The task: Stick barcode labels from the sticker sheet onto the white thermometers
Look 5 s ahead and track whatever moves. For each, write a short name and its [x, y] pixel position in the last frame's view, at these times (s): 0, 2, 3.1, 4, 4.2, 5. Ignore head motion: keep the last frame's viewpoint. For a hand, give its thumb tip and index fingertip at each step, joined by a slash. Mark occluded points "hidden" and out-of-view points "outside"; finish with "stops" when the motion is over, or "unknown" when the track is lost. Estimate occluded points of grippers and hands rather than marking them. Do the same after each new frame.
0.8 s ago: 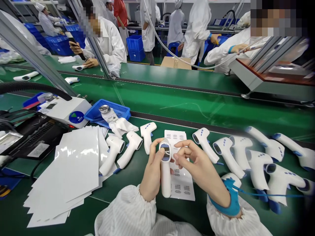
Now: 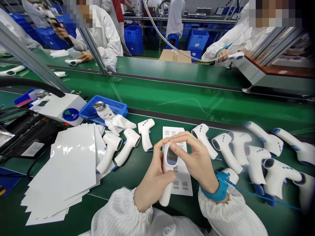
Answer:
white infrared thermometer: [169, 170] [162, 94] stops
white infrared thermometer: hidden [219, 103] [165, 157] [173, 166] stops
left hand: [174, 175]/[169, 141] [160, 140]/[159, 129] [174, 156]/[165, 140] [181, 166]/[173, 146] stops
right hand: [171, 144]/[169, 144] [218, 109]/[216, 100] [177, 169]/[177, 173] [179, 154]/[180, 156] stops

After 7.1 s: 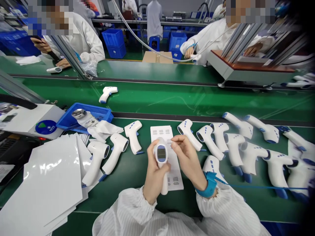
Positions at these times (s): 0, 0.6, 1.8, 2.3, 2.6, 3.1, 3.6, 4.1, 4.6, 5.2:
white infrared thermometer: [162, 162] [98, 84] stops
white infrared thermometer: [189, 133] [188, 136] [159, 154] [159, 152] stops
left hand: [167, 160]/[156, 140] [155, 151]/[154, 142] [165, 145]/[154, 133] [166, 147]/[157, 133] [167, 149]/[157, 132] [164, 151]/[157, 133] [165, 151]/[157, 133] [160, 146]/[155, 133] [161, 147]/[156, 133] [157, 137]/[159, 134]
right hand: [169, 147]/[169, 146] [178, 121]/[181, 117] [170, 136]/[168, 137] [172, 164]/[173, 166] [163, 140]/[164, 142] [161, 138]/[162, 140] [161, 138]/[161, 139] [161, 138]/[161, 140] [162, 138]/[161, 139] [161, 135]/[162, 137]

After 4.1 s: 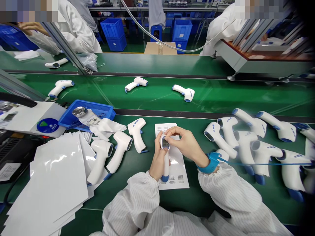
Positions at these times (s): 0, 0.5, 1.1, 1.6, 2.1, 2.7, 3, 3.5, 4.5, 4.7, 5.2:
white infrared thermometer: [165, 153] [165, 153] [164, 154] [165, 148] [163, 147] [165, 154] [161, 131] [144, 86] stops
white infrared thermometer: [184, 92] [184, 92] [184, 92] [184, 92] [184, 92] [184, 92] [184, 92] [139, 87] [129, 153] [141, 153] [149, 156]
white infrared thermometer: hidden hidden hidden [199, 91] [199, 91] [199, 91] [199, 91] [199, 91] [186, 102] [192, 131] [198, 134]
left hand: [166, 146]/[159, 131] [166, 147]/[160, 132] [162, 136]/[164, 133] [164, 140]/[162, 132] [162, 140]/[160, 132] [173, 162]/[164, 133] [174, 158]/[154, 126] [161, 145]/[160, 136] [151, 137]/[136, 123] [157, 139]/[143, 125] [158, 144]/[149, 131]
right hand: [167, 137]/[167, 139] [167, 138]/[167, 139] [167, 135]/[167, 136] [171, 137]/[174, 141] [168, 145]/[172, 139] [164, 144]/[166, 134] [167, 140]/[165, 134] [143, 90]/[147, 87] [190, 108]/[188, 99] [203, 126]/[188, 116] [166, 147]/[162, 147]

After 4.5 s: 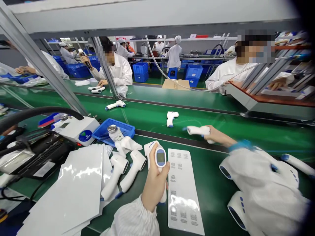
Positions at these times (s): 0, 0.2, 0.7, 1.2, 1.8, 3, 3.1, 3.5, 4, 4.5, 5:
white infrared thermometer: [161, 167] [169, 170] [173, 175] [171, 171] [196, 180] [197, 177] [197, 177] [196, 177] [192, 176] [193, 172] [186, 124]
white infrared thermometer: [200, 132] [207, 162] [214, 166] [214, 166] [214, 166] [214, 166] [214, 166] [214, 166] [214, 166] [214, 166] [209, 165]
left hand: [169, 159]/[155, 145] [174, 163]/[161, 147] [173, 169]/[164, 154] [173, 165]/[163, 151] [188, 188]/[179, 164] [184, 183]/[178, 164] [183, 182]/[177, 164] [182, 181]/[178, 164] [185, 186]/[178, 163] [189, 196]/[179, 162] [181, 173]/[173, 155]
right hand: [204, 138]/[202, 129] [219, 159]/[202, 146] [179, 175]/[175, 174] [177, 186]/[176, 188] [185, 174]/[186, 177] [185, 171]/[186, 173] [185, 170]/[186, 173] [185, 170]/[186, 172] [181, 171]/[181, 165] [188, 168]/[184, 163] [181, 131]/[184, 128]

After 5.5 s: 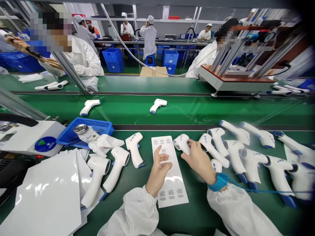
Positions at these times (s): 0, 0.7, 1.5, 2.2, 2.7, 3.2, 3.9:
white infrared thermometer: [184, 145] [158, 164] [159, 162] [158, 163] [158, 163] stops
left hand: [171, 161]/[161, 146] [164, 157]/[153, 143] [166, 157]/[154, 143] [165, 161]/[156, 143] [165, 161]/[156, 144] [161, 158]/[155, 145] unknown
right hand: [184, 154]/[187, 144] [165, 147]/[163, 150] [163, 154]/[164, 155] [161, 149]/[161, 151] [161, 150]/[161, 151] [160, 149]/[160, 151] [157, 154]/[157, 146]

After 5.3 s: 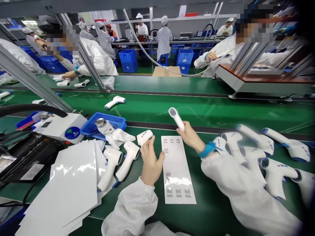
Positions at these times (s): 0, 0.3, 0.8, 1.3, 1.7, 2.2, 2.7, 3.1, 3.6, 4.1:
white infrared thermometer: [177, 119] [178, 103] stops
white infrared thermometer: [144, 138] [145, 145] [150, 156] [154, 148] [157, 143] [168, 153] [175, 158] stops
left hand: [162, 152]/[156, 137] [146, 162]/[138, 150] [155, 149]/[140, 139] [162, 147]/[153, 134] [164, 145]/[156, 133] [174, 153]/[165, 139] [180, 165]/[171, 148] [180, 165]/[171, 148] [180, 166]/[170, 148] [173, 162]/[168, 149]
right hand: [177, 133]/[178, 127] [147, 150]/[151, 140] [155, 169]/[152, 158] [171, 147]/[168, 148] [167, 147]/[166, 149] [177, 162]/[178, 165] [176, 153]/[177, 156] stops

